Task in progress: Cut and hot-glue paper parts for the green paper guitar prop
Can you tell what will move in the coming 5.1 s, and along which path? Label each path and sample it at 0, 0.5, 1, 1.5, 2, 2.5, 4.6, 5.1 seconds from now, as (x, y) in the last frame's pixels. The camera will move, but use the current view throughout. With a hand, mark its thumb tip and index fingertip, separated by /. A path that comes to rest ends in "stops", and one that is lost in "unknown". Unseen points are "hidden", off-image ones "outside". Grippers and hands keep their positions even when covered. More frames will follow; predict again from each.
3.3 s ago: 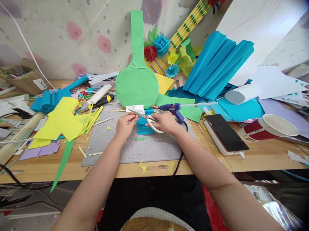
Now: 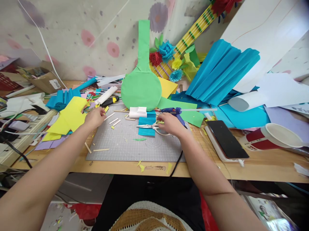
green paper guitar: (141, 85) (141, 85) (141, 85) (141, 85) (141, 85) (141, 85) (144, 78) (141, 130)
bunch of short paper sticks: hidden hidden hidden hidden hidden hidden (102, 96) (68, 87)
left hand: (107, 116)/(105, 114) (105, 118)/(99, 121) (106, 111)/(101, 119) (109, 116)/(108, 116) (122, 119)/(118, 120) (120, 116)/(121, 114) (106, 97)/(105, 96) (73, 90)/(69, 88)
right hand: (161, 123)/(157, 121) (153, 119)/(153, 121) (153, 118)/(153, 120) (154, 120)/(153, 120) (148, 117)/(147, 114) (146, 111)/(146, 110) (160, 78)/(160, 76) (149, 110)/(148, 109)

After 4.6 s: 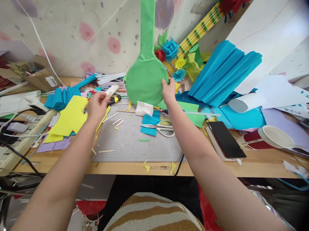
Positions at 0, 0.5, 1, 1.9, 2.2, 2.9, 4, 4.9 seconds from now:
green paper guitar: (147, 77) (145, 131) (147, 136) (147, 137) (148, 138) (147, 137) (135, 79) (138, 82)
bunch of short paper sticks: (105, 96) (71, 88) (116, 112) (114, 110) (114, 110) (114, 111) (124, 113) (132, 118)
left hand: (109, 98)/(108, 97) (76, 91)/(72, 89) (117, 114)/(115, 113) (117, 112)/(113, 108) (118, 113)/(113, 109) (117, 113)/(114, 110) (128, 112)/(126, 110) (136, 118)/(134, 117)
right hand: (164, 78)/(163, 76) (153, 111)/(152, 110) (155, 118)/(154, 114) (155, 119)/(153, 115) (155, 118)/(154, 115) (155, 118)/(153, 114) (152, 77)/(152, 75) (168, 130)/(164, 125)

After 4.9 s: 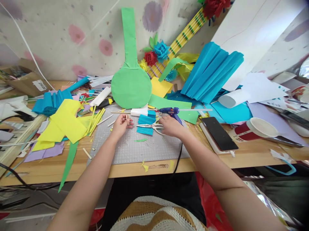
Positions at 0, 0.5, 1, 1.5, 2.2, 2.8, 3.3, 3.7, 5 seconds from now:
white-handled scissors: (154, 126) (148, 117) (142, 122) (142, 122) (144, 120) (144, 124) stops
bunch of short paper sticks: (128, 119) (130, 120) (131, 121) stops
left hand: (132, 118)/(129, 118) (133, 120)/(133, 119) (134, 121)/(133, 119) (136, 121)/(135, 121) (136, 121)/(137, 122) (134, 122)/(136, 122) stops
right hand: (164, 129)/(160, 124) (147, 125)/(151, 117) (139, 133)/(145, 124) (142, 127)/(144, 122) (145, 122)/(148, 122) (143, 126)/(146, 125) stops

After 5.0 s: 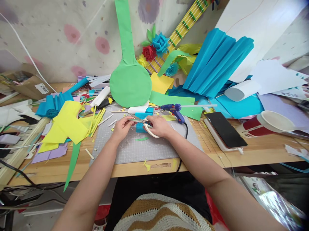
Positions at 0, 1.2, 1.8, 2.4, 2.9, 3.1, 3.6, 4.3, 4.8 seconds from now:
white-handled scissors: (144, 123) (143, 123) (150, 125) (147, 130) stops
bunch of short paper sticks: (132, 119) (131, 120) (119, 115) (127, 121) (132, 123) (128, 119) (122, 115) (138, 123) (137, 123)
left hand: (134, 121)/(134, 119) (133, 121)/(135, 123) (120, 111)/(121, 115) (130, 119)/(130, 117) (134, 122)/(136, 120) (132, 119)/(132, 117) (123, 114)/(124, 112) (140, 121)/(140, 120) (141, 122)/(141, 121)
right hand: (144, 126)/(147, 124) (144, 126)/(149, 125) (157, 131)/(156, 123) unknown

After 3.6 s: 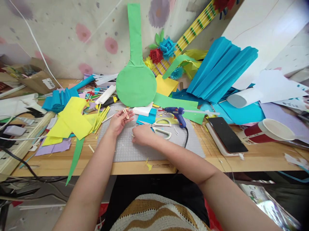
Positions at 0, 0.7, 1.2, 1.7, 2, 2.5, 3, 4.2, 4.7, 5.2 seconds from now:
white-handled scissors: (157, 129) (157, 129) (157, 129) (157, 129) (156, 127) (162, 118) (152, 119) (152, 124) stops
bunch of short paper sticks: (127, 114) (141, 122) (141, 122) (138, 119) (135, 117) (129, 115) (133, 117) stops
left hand: (128, 113)/(129, 111) (144, 121)/(144, 120) (145, 121)/(145, 121) (142, 119)/(140, 121) (137, 117)/(139, 118) (133, 114)/(132, 115) (138, 118)/(137, 119) (141, 121)/(138, 123) stops
right hand: (133, 138)/(135, 136) (143, 123)/(145, 124) (143, 123)/(144, 124) (150, 122)/(150, 122) (161, 128)/(160, 122) (164, 121)/(163, 120) (146, 127)/(151, 121) (146, 130)/(153, 128) stops

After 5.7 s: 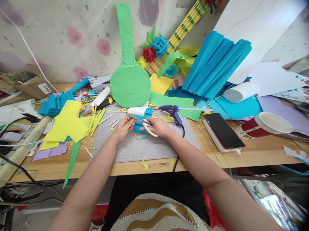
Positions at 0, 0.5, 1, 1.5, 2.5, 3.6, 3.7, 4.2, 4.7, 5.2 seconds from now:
white-handled scissors: (144, 123) (143, 124) (145, 119) (158, 119) (171, 127) stops
small white paper sheet: (138, 110) (138, 110) (138, 110) (138, 110) (135, 111) (138, 121) (139, 121) (146, 124) (147, 126) (151, 130)
bunch of short paper sticks: (129, 119) (128, 119) (127, 117) (117, 116) (102, 115) (118, 121) (118, 124) stops
short paper stick: hidden hidden hidden hidden hidden hidden hidden (112, 114) (115, 113) (136, 121)
left hand: (135, 120)/(133, 123) (136, 122)/(132, 122) (131, 118)/(130, 119) (122, 112)/(120, 118) (112, 111)/(112, 116) (121, 122)/(122, 117) (118, 121)/(120, 116) (114, 116)/(113, 116) (116, 113)/(116, 114) (136, 119)/(135, 119)
right hand: (141, 129)/(147, 126) (140, 131)/(147, 127) (144, 124)/(151, 123) (160, 123)/(165, 122) (141, 113)/(144, 108) (147, 119)/(141, 116) (147, 118)/(141, 115) (145, 118)/(145, 111) (144, 117)/(144, 117) (141, 121)/(143, 121)

